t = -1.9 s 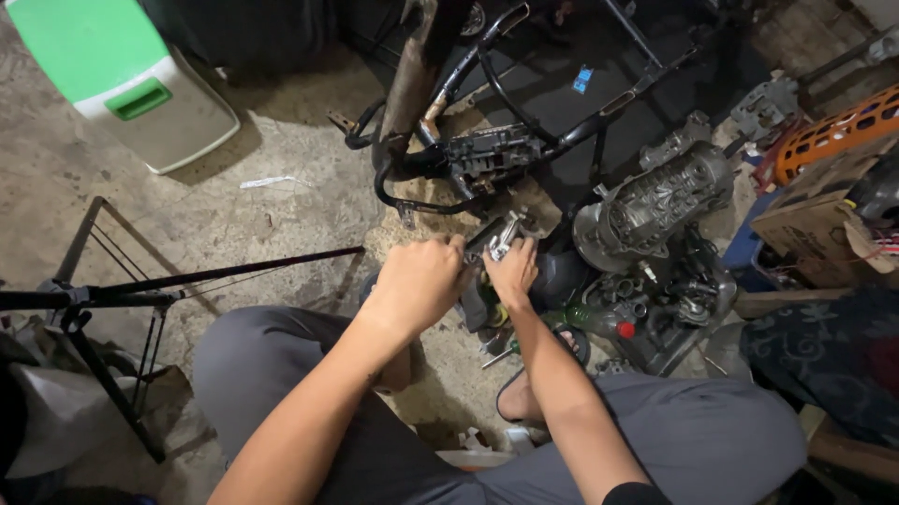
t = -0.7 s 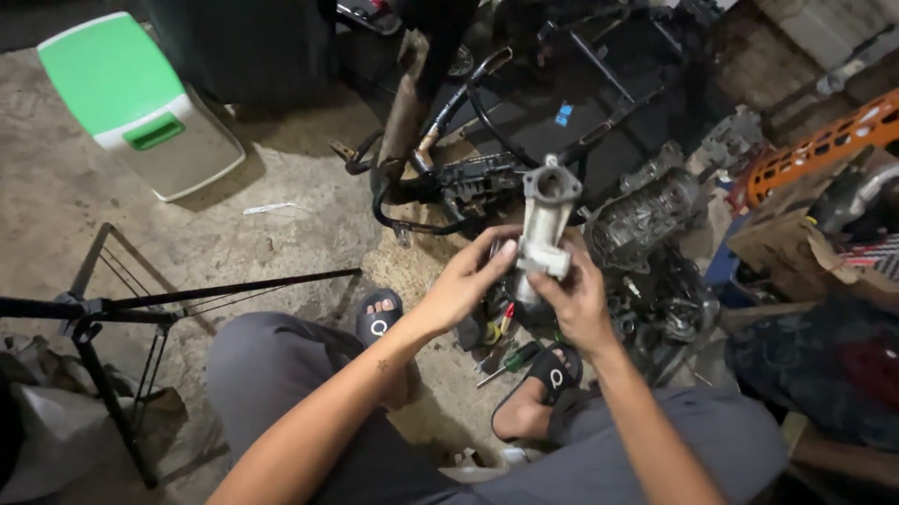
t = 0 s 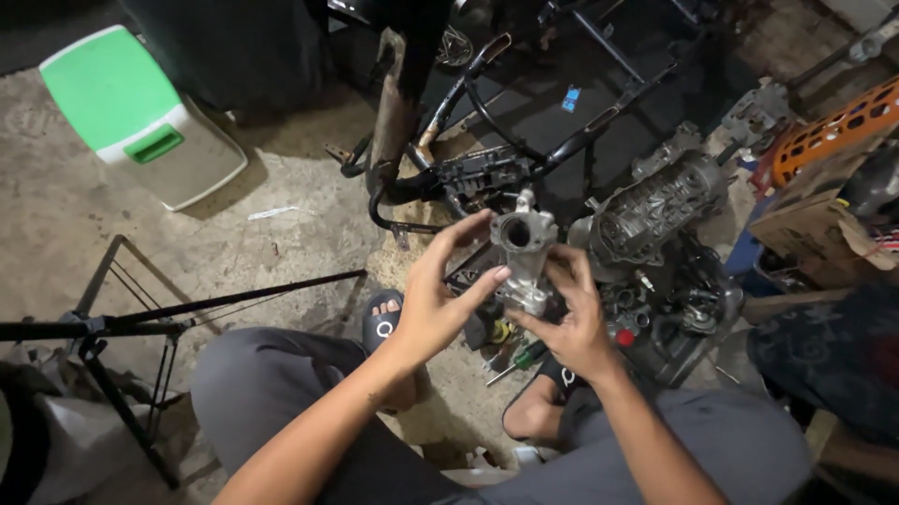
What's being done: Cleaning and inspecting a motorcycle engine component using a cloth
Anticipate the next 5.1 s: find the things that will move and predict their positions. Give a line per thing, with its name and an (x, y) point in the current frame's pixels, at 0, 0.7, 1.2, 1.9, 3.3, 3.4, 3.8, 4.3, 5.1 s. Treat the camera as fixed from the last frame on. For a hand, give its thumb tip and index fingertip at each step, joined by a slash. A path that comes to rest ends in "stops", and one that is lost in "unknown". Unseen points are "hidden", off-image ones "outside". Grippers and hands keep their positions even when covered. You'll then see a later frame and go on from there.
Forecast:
silver metal intake manifold: (524, 260) (525, 282) (520, 286) (546, 294) (516, 308) (519, 310) (536, 296) (536, 294) (525, 287)
left hand: (507, 271)/(489, 212) (509, 276)/(505, 260) (498, 271)/(495, 258) (462, 238)/(472, 201) (458, 230)/(449, 235) (467, 237)/(461, 220) (507, 294)/(511, 257) (518, 288)/(506, 264) (494, 272)/(494, 271)
right hand: (505, 316)/(528, 269) (511, 327)/(539, 290) (500, 331)/(535, 292) (523, 343)/(547, 312) (501, 361)/(535, 313) (503, 354)/(546, 310) (516, 326)/(556, 296) (532, 315)/(557, 297) (525, 309)/(544, 292)

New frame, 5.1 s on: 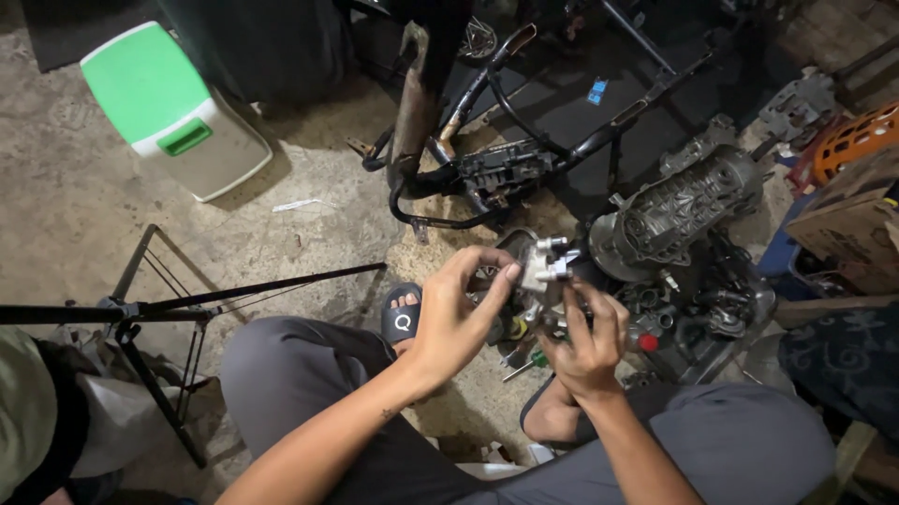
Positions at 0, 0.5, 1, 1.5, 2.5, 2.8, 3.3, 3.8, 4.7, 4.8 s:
silver metal intake manifold: (545, 285) (561, 279) (573, 267) (549, 283) (558, 282) (552, 285) stops
left hand: (513, 270)/(514, 269) (524, 282)/(523, 284) (527, 301)/(516, 295) (525, 281)/(531, 261) (505, 256)/(495, 260) (523, 268)/(524, 239) (531, 285)/(535, 282) (524, 281)/(518, 277) (527, 279)/(528, 282) (526, 282)/(528, 284)
right hand: (544, 307)/(564, 290) (556, 298)/(577, 282) (554, 291)/(586, 275) (527, 309)/(562, 285) (536, 309)/(575, 288) (534, 318)/(567, 295) (523, 323)/(556, 298) (524, 320)/(560, 292) stops

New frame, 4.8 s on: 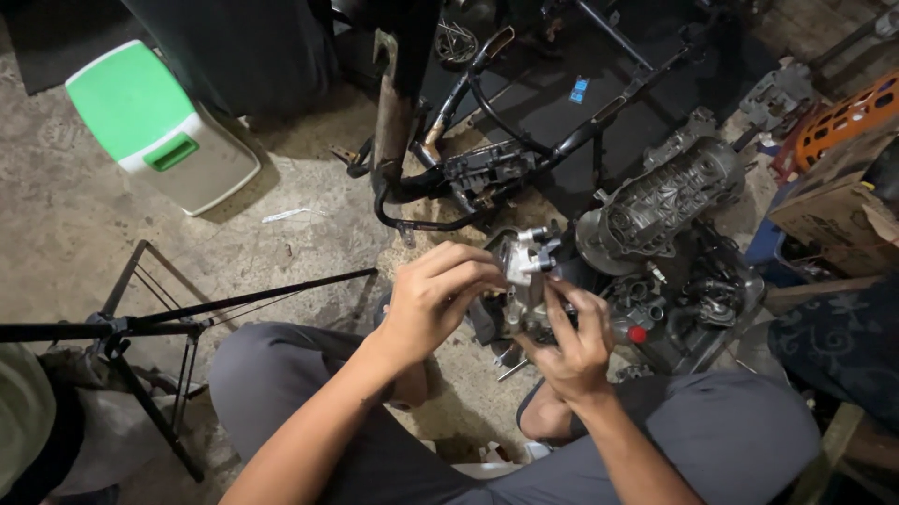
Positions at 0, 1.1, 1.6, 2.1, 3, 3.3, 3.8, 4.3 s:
silver metal intake manifold: (525, 283) (527, 281) (507, 296) (530, 302) (540, 301) (542, 301) (558, 301) (545, 304)
left hand: (501, 278)/(503, 281) (487, 260)/(480, 261) (503, 274)/(497, 265) (518, 283)/(518, 275) (513, 283)/(519, 278) (515, 283)/(519, 280) (480, 251)/(476, 261) (506, 283)/(519, 269)
right hand: (514, 315)/(544, 288) (505, 321)/(537, 294) (498, 345)/(505, 305) (519, 324)/(523, 303) (530, 321)/(536, 306) (534, 321)/(539, 307) (561, 315)/(557, 297) (540, 326)/(546, 308)

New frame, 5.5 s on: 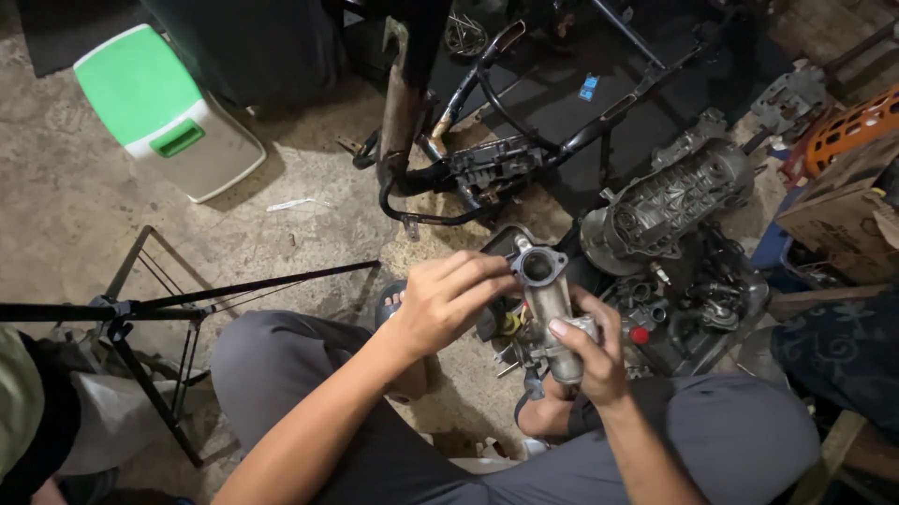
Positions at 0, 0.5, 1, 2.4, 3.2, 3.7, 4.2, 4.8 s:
silver metal intake manifold: (549, 307) (552, 308) (554, 302) (586, 187) (628, 218) (573, 208) (576, 196) (582, 197)
left hand: (500, 293)/(514, 283) (512, 286)/(507, 277) (521, 284)/(533, 256) (537, 151)/(514, 156) (565, 163)/(552, 119) (521, 153)/(517, 163) (500, 161)/(495, 174) (541, 180)/(535, 182)
right hand: (549, 327)/(549, 306) (542, 326)/(546, 290) (551, 324)/(550, 298) (580, 217)/(591, 198) (616, 241)/(625, 217) (561, 234)/(584, 218) (568, 227)/(584, 215) (561, 228)/(595, 215)

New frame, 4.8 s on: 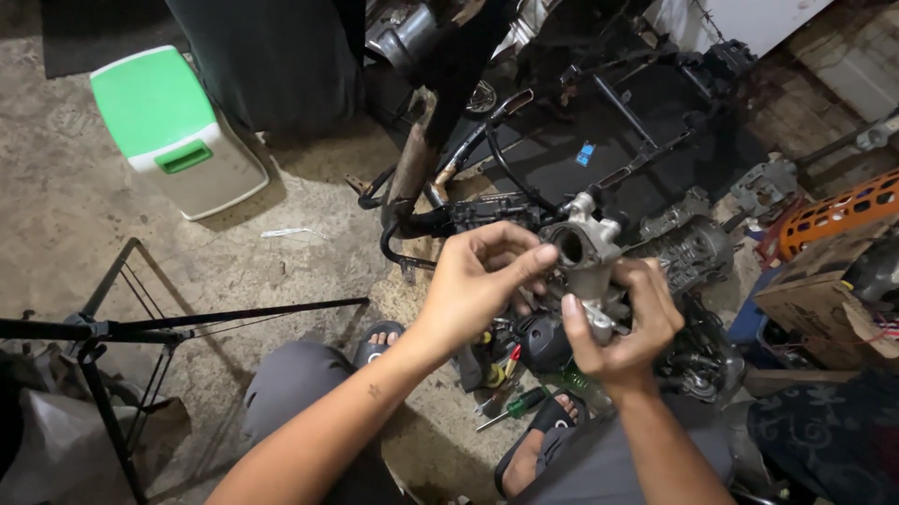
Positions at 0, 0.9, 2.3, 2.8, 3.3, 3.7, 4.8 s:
silver metal intake manifold: (587, 269) (607, 271) (593, 275) (584, 276) (589, 274) (594, 274) (588, 266)
left hand: (553, 252)/(546, 252) (554, 248)/(565, 244) (548, 251)/(546, 244) (540, 251)/(540, 245) (550, 245)/(550, 244) (548, 249)/(553, 245) (540, 251)/(540, 247)

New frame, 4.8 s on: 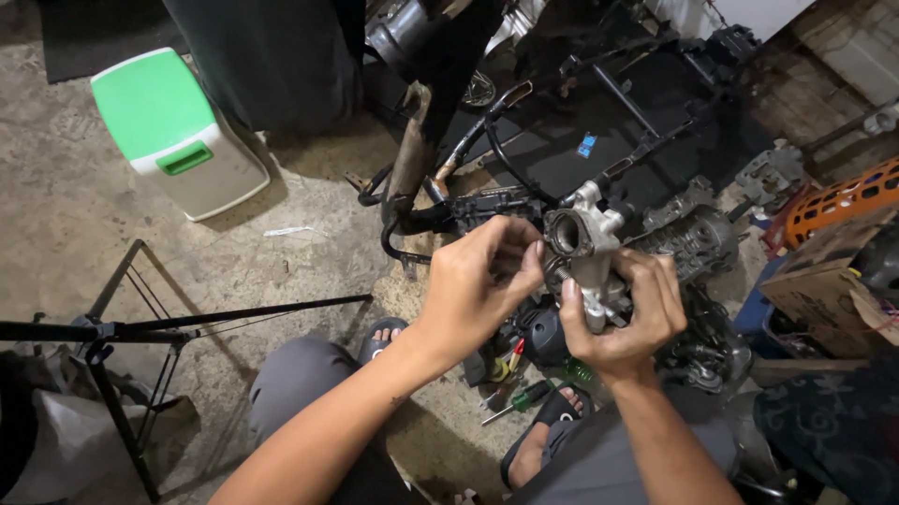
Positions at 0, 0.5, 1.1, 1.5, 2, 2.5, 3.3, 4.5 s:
left hand: (538, 245)/(538, 242) (527, 254)/(527, 256) (550, 242)/(550, 222) (546, 246)/(544, 239) (546, 240)/(546, 234) (546, 245)/(543, 241) (527, 240)/(530, 245) (550, 266)/(558, 256)
right hand: (567, 281)/(601, 270) (577, 275)/(604, 266) (569, 274)/(591, 266) (565, 274)/(594, 266) (566, 281)/(600, 270) (570, 280)/(598, 267) (584, 270)/(602, 261) (574, 302)/(571, 280)

